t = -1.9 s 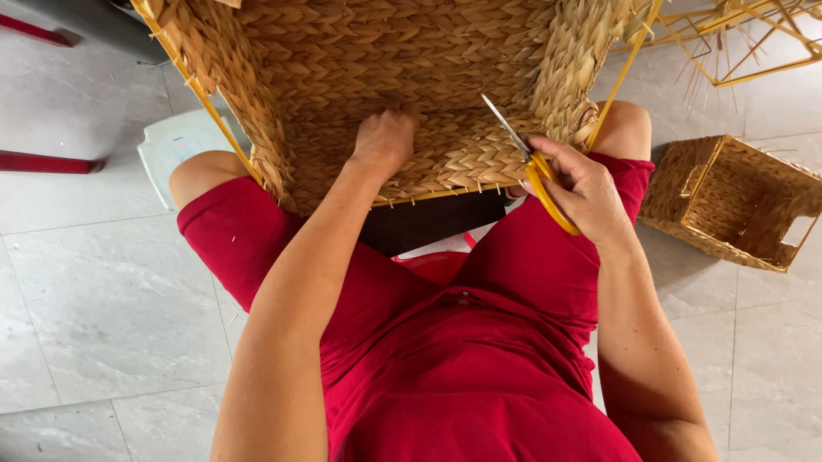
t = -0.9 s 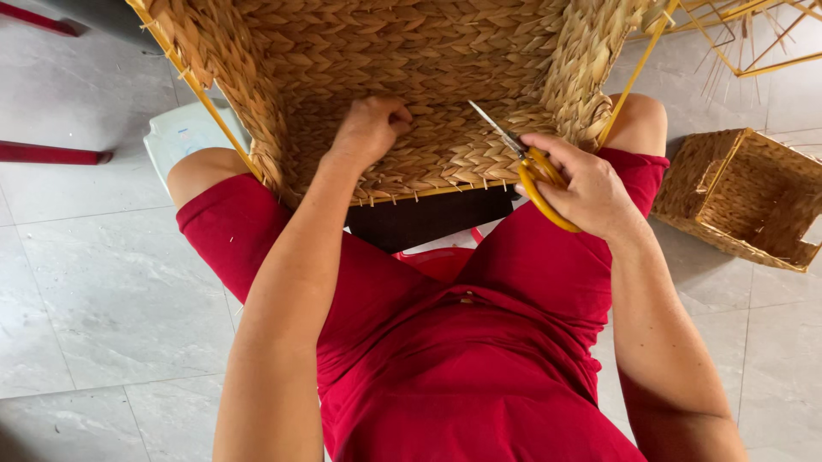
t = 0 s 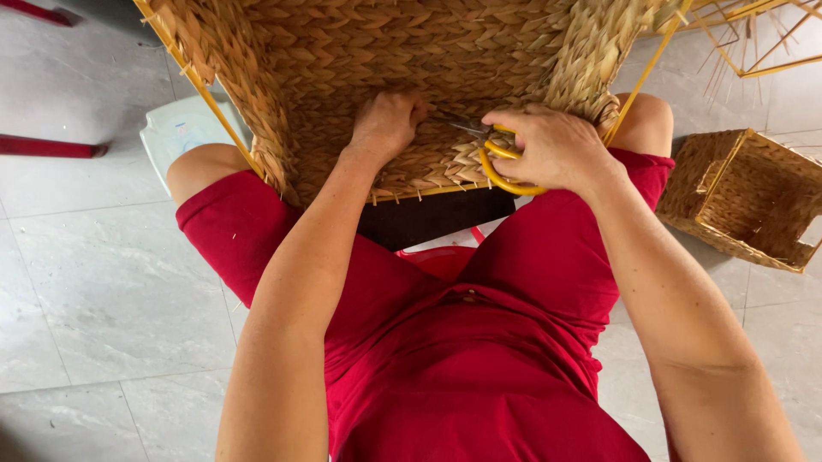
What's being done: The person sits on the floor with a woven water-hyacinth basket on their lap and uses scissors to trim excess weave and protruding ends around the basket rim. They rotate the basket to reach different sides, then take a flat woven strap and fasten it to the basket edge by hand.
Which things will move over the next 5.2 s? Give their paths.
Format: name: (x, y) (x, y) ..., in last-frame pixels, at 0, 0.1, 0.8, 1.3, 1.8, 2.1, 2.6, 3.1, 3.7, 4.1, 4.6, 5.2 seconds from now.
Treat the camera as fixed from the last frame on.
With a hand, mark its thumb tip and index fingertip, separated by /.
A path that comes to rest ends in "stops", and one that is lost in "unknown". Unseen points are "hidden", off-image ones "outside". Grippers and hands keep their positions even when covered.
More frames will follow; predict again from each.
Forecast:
large woven basket with yellow frame: (414, 77) (415, 77) (416, 71) (426, 69) (427, 60) (437, 60) (437, 60) (453, 60) (472, 45) (475, 47) (480, 48) (487, 45)
yellow-handled scissors: (491, 136) (487, 135) (479, 139) (461, 136) (532, 131) (576, 154) (590, 136) (519, 155) (408, 145) (398, 143) stops
left hand: (416, 113)/(421, 113) (418, 111)/(419, 111) (402, 102)/(405, 103) (404, 102)/(403, 104) (335, 109)/(339, 110) (410, 284)/(407, 220) (454, 167)/(434, 119) (314, 139)/(315, 130) (331, 125)/(330, 119) (330, 119)/(333, 105) (337, 120)/(341, 103) (347, 112)/(350, 97)
right hand: (497, 166)/(488, 119) (489, 164)/(481, 120) (481, 161)/(476, 125) (453, 173)/(454, 121) (523, 159)/(524, 108) (601, 180)/(559, 133) (621, 171)/(569, 117) (515, 199)/(508, 130) (412, 168)/(407, 129) (392, 165)/(384, 128) (403, 178)/(395, 130) (399, 163)/(398, 126)

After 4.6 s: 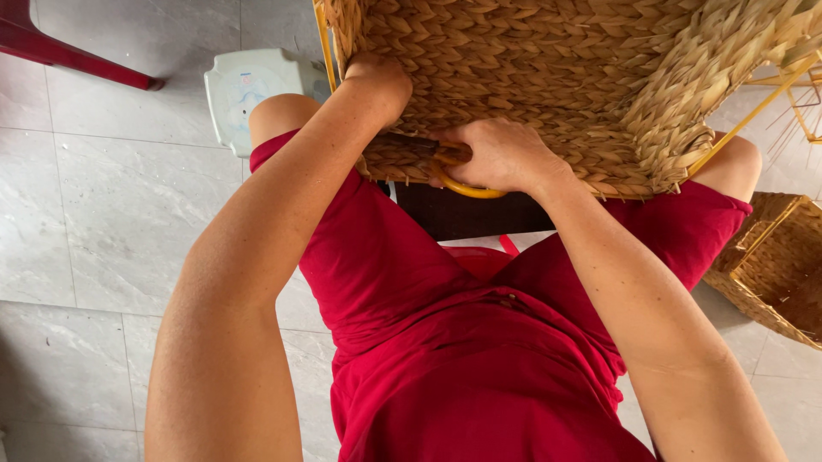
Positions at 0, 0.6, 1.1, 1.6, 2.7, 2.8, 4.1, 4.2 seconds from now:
large woven basket with yellow frame: (532, 74) (539, 73) (538, 80) (530, 85) (514, 92) (518, 93) (536, 92) (536, 92)
yellow-handled scissors: (439, 151) (437, 149) (500, 139) (664, 215) (647, 224) (605, 221) (472, 163) (473, 164)
left hand: (373, 116)/(380, 101) (385, 111)/(390, 98) (405, 90)/(415, 79) (416, 128)/(424, 129) (421, 145)/(406, 129) (421, 145)/(406, 127) (426, 140)/(416, 121) (428, 132)/(417, 113)
right hand: (431, 184)/(432, 136) (429, 169)/(435, 134) (486, 180)/(502, 122) (652, 234)/(654, 198) (629, 256)/(635, 196) (589, 248)/(601, 190) (472, 178)/(473, 158) (474, 180)/(476, 159)

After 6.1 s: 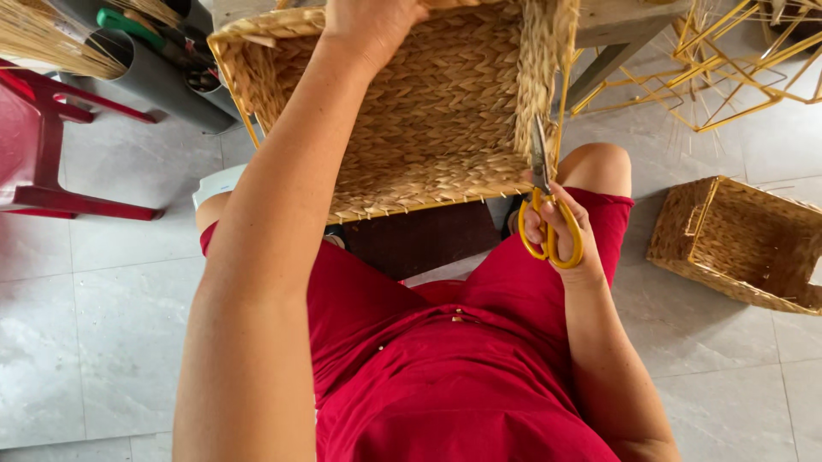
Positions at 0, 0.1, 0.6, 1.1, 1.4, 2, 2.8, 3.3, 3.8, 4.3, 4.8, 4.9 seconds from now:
large woven basket with yellow frame: (405, 103) (406, 105) (420, 96) (426, 128) (427, 134) (436, 136) stops
yellow-handled scissors: (543, 195) (553, 189) (612, 202) (522, 245) (467, 242) (460, 242) (461, 234) (446, 214) (425, 216) stops
left hand: (424, 5)/(406, 13) outside (274, 35)/(269, 47) (321, 100)/(310, 87) (330, 108)/(315, 94) (394, 202)/(394, 203) (392, 199)/(394, 195) (387, 202)/(394, 193) stops
right hand: (546, 204)/(532, 176) (561, 203)/(542, 171) (627, 222)/(604, 187) (505, 265)/(509, 215) (471, 261)/(464, 219) (466, 261)/(456, 221) (465, 250)/(455, 216) (452, 232)/(442, 200) (426, 233)/(418, 207) (422, 236)/(420, 209) stops

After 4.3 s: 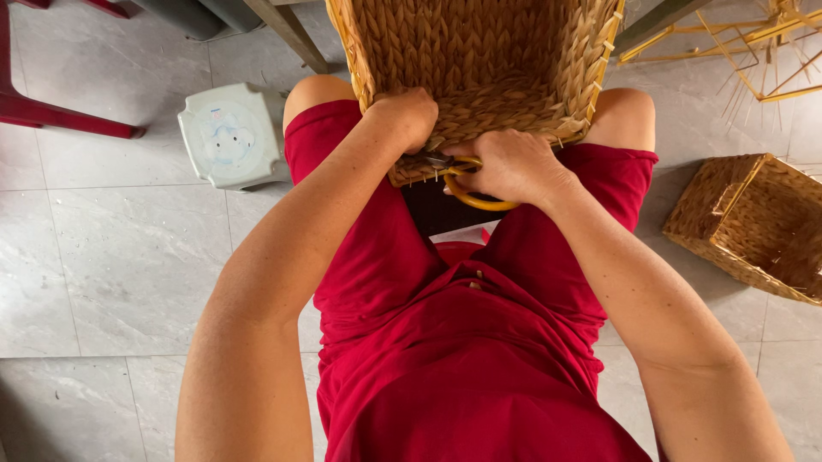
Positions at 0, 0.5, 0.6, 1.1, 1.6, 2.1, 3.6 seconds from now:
yellow-handled scissors: (452, 164) (452, 171) (449, 170) (457, 168) (449, 177) (457, 194) (450, 213)
left hand: (407, 145)/(416, 129) (405, 148)/(415, 131) (405, 148)/(414, 131) (405, 144)/(414, 128) (419, 130)/(426, 123) (399, 157)/(404, 135) (410, 141)/(408, 142)
right hand: (447, 190)/(446, 158) (446, 194)/(445, 155) (443, 196)/(444, 153) (448, 194)/(449, 154) (445, 195)/(446, 163) (452, 225)/(453, 159) (439, 240)/(448, 188)

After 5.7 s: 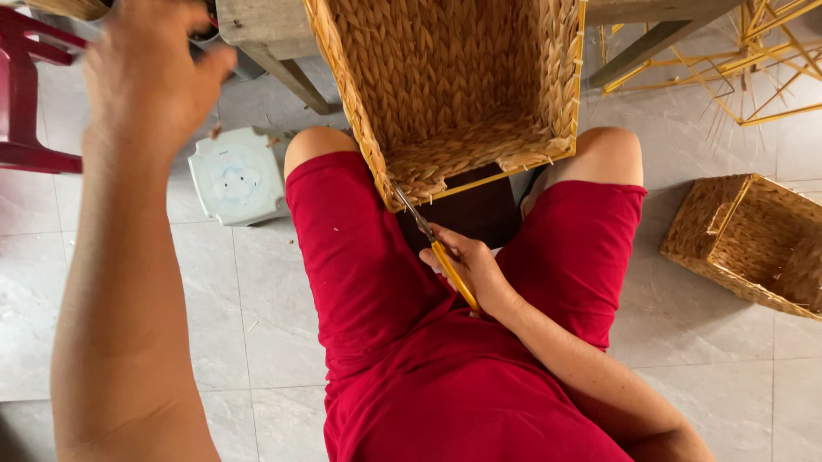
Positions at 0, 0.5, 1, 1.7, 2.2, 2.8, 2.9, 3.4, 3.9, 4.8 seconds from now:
large woven basket with yellow frame: (450, 77) hidden hidden (457, 109) (450, 108) (450, 110) (451, 108) (450, 115) (448, 108) (445, 85)
yellow-handled scissors: (435, 244) (460, 250) (590, 180) (642, 146) (627, 150) (621, 151) (620, 150) (620, 146) (615, 115) (657, 127)
right hand: (423, 254)/(424, 225) (448, 259)/(454, 212) (572, 195)/(566, 159) (621, 159)/(634, 115) (605, 163)/(628, 113) (600, 164)/(638, 111) (600, 164)/(637, 109) (600, 154)/(635, 94) (597, 123)/(626, 66) (648, 132)/(644, 92)

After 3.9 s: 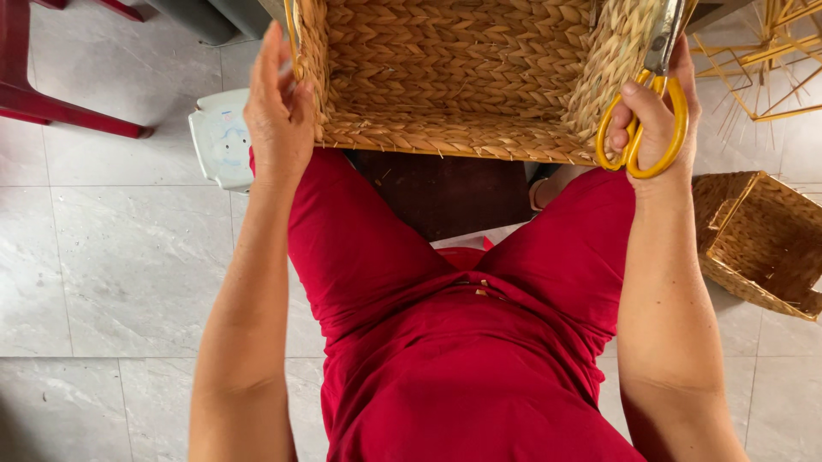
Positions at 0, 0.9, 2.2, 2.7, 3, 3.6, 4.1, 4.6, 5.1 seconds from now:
large woven basket with yellow frame: (469, 62) (470, 32) (462, 71) (586, 56) (633, 66) (603, 95) (475, 87) (464, 94) (466, 85)
yellow-handled scissors: (652, 80) (695, 97) outside outside outside outside outside outside outside
left hand: (304, 79)/(283, 29) outside (309, 62)/(336, 74) (342, 48)/(375, 26) (404, 30)/outside (429, 32)/(442, 0) (291, 62)/(305, 32) (282, 79)/(292, 59) (246, 76)/(240, 57)
right hand: (631, 88)/(667, 28) (683, 103)/(681, 61) outside outside/(821, 26) outside (820, 123)/(792, 76) (684, 75)/(650, 44) outside outside

